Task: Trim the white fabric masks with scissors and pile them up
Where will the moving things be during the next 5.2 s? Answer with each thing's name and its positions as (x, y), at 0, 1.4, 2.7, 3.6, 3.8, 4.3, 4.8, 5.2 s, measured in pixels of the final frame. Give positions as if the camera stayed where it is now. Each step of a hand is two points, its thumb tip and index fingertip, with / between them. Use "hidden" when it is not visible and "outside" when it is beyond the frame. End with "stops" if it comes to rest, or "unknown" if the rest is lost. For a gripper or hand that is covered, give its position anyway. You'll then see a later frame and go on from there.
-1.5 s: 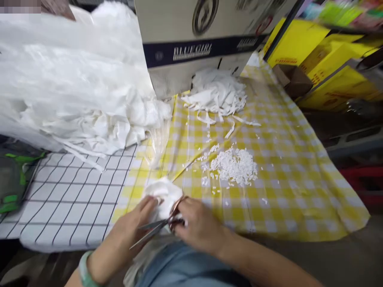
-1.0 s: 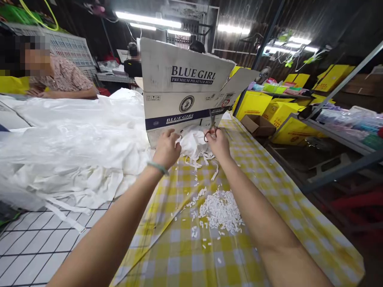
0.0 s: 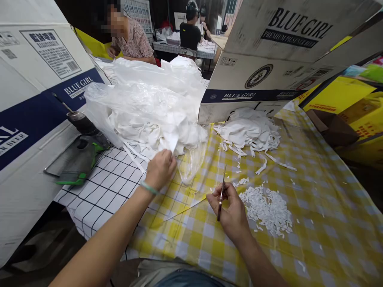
metal scissors: (222, 194) (231, 222) (234, 218) (235, 229) (235, 226) (236, 227) (245, 227) (263, 219)
white fabric mask: (172, 137) (191, 207) (194, 205) (198, 206) (200, 205) (202, 205) (206, 208) (201, 217)
left hand: (173, 158)/(173, 165) (219, 227)/(219, 234) (220, 202)/(223, 220) (228, 206)/(227, 222) (227, 209)/(233, 225) (230, 212)/(235, 230) (245, 211)/(243, 228) (190, 214)/(195, 211)
right hand: (208, 195)/(216, 192) (219, 215)/(221, 214) (220, 226)/(227, 225) (223, 237)/(240, 239) (224, 240)/(243, 242) (225, 237)/(244, 242) (238, 231)/(255, 248) (245, 221)/(255, 225)

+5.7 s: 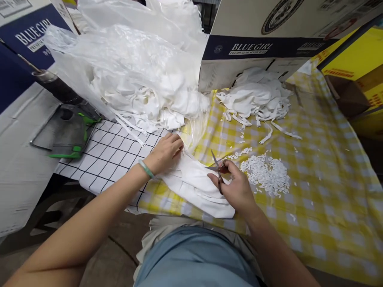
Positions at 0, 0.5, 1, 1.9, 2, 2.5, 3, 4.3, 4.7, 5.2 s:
metal scissors: (218, 170) (226, 223) (212, 171) (224, 162) (225, 163) (217, 158) (238, 182) (245, 187) (243, 206) (289, 79)
white fabric mask: (193, 182) (198, 188) (192, 183) (208, 189) (209, 188) (217, 199) (199, 181) (219, 178) (214, 188) (273, 71)
left hand: (179, 149)/(183, 152) (199, 157)/(196, 163) (170, 189)/(164, 196) (202, 178)/(198, 180) (202, 186)/(197, 189) (206, 185)/(208, 198) (227, 166)/(232, 178) (247, 174)/(248, 187) (210, 193)/(212, 186) (257, 82)/(265, 76)
right hand: (210, 173)/(218, 170) (230, 223)/(228, 221) (207, 176)/(210, 172) (206, 174)/(212, 166) (208, 171)/(214, 166) (201, 179)/(205, 173) (226, 188)/(238, 185) (236, 190)/(253, 201) (229, 211)/(239, 185) (274, 89)/(287, 76)

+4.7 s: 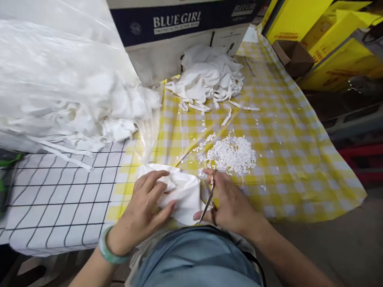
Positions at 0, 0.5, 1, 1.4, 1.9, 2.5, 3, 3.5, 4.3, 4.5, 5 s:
metal scissors: (210, 198) (201, 46) (165, 127) (148, 164) (178, 195) (177, 225) (185, 189) (191, 196) (199, 185) (199, 184) (215, 178)
white fabric mask: (177, 191) (179, 39) hidden hidden hidden hidden hidden hidden hidden hidden hidden
white fabric mask: hidden hidden hidden (119, 161) (140, 180) (153, 185) (140, 184) (147, 174) (156, 170) (157, 170) (166, 169)
left hand: (173, 198)/(173, 190) (169, 58)/(172, 48) (119, 118)/(112, 116) (139, 193)/(142, 200) (93, 165)/(106, 155) (149, 210)/(154, 215) (155, 212)/(165, 217) (175, 182)/(184, 192) (186, 179)/(191, 191) (186, 179)/(192, 187) (206, 170)/(210, 180)
right hand: (197, 208)/(203, 178) (191, 63)/(196, 42) (153, 141)/(167, 139) (138, 180)/(146, 169) (175, 204)/(176, 197) (181, 215)/(175, 209) (172, 187)/(173, 187) (170, 203)/(182, 196) (189, 201)/(208, 196) (188, 198)/(208, 195) (210, 184)/(225, 191)

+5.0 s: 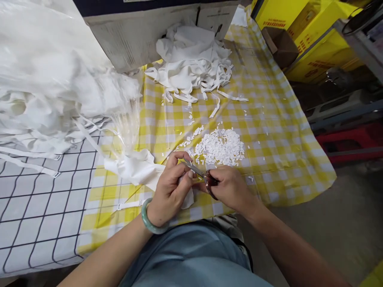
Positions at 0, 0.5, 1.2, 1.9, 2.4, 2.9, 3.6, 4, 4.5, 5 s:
metal scissors: (203, 175) (206, 171) (150, 189) (133, 206) (109, 181) (158, 189) (153, 203) (165, 196) (211, 183) (172, 137)
white fabric mask: (147, 171) (158, 179) (124, 198) (105, 210) (121, 222) (132, 205) (141, 190) (154, 184) (163, 191) (130, 162)
left hand: (192, 169)/(197, 179) (103, 169)/(113, 156) (116, 224)/(126, 222) (86, 231)/(101, 238) (72, 236)/(94, 238) (112, 200)/(124, 216) (126, 207)/(138, 224) (138, 199)/(148, 215) (143, 197)/(136, 203) (108, 124)/(116, 130)
right hand: (198, 182)/(214, 187) (187, 177)/(199, 164) (137, 195)/(129, 191) (126, 214)/(105, 212) (90, 216)/(108, 199) (134, 218)/(154, 197) (131, 235)/(167, 215) (150, 216)/(178, 210) (192, 194)/(204, 169) (145, 154)/(151, 137)

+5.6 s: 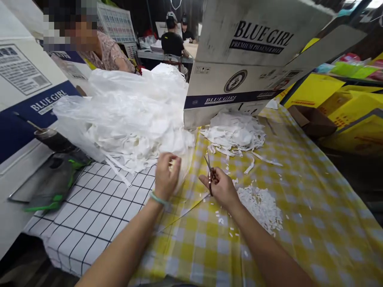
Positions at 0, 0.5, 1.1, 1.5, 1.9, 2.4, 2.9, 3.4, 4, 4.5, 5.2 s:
metal scissors: (210, 171) (187, 193) (210, 233) (226, 251) (206, 214) (233, 220) (202, 227) (202, 204) (217, 208) (214, 216) (219, 211)
white fabric mask: hidden (167, 164) (178, 211) (189, 237) (176, 228) (194, 250) (170, 242) (187, 248) (201, 243) (201, 244) (210, 239)
left hand: (180, 158)/(181, 159) (162, 176)/(152, 188) (160, 171)/(170, 167) (168, 231)/(174, 237) (147, 180)/(148, 188) (171, 239)/(172, 250) (201, 283)/outside (204, 226)/(214, 241) (205, 205)/(213, 215) (210, 202)/(218, 211) (211, 201)/(213, 210)
right hand: (198, 180)/(207, 181) (170, 199)/(182, 194) (198, 242)/(206, 232) (199, 256)/(216, 236) (186, 228)/(195, 218) (212, 234)/(217, 223) (187, 248)/(196, 235) (190, 229)/(195, 225) (199, 211)/(197, 204) (199, 213)/(199, 211) (208, 226)/(225, 226)

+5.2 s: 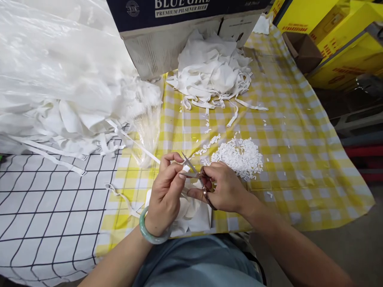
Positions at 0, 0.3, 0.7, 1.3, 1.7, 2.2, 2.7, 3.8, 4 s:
metal scissors: (199, 175) (198, 175) (197, 176) (203, 175) (217, 178) (203, 200) (120, 152) (81, 148) (92, 146)
white fabric mask: (187, 212) (189, 210) (190, 209) (192, 206) (172, 209) (150, 220) (162, 214) (137, 223) (145, 217)
left hand: (184, 170)/(189, 178) (185, 171)/(194, 178) (185, 172)/(195, 178) (192, 169)/(200, 177) (143, 170)/(149, 184) (83, 249)/(97, 253) (101, 170)/(110, 172) (73, 207)/(87, 215) (81, 184)/(93, 188)
right hand: (186, 194)/(206, 188) (185, 193)/(206, 188) (184, 192)/(206, 188) (194, 184)/(214, 187) (197, 194)/(208, 181) (184, 209)/(183, 197) (116, 167)/(122, 161) (70, 174)/(89, 168) (83, 170)/(95, 164)

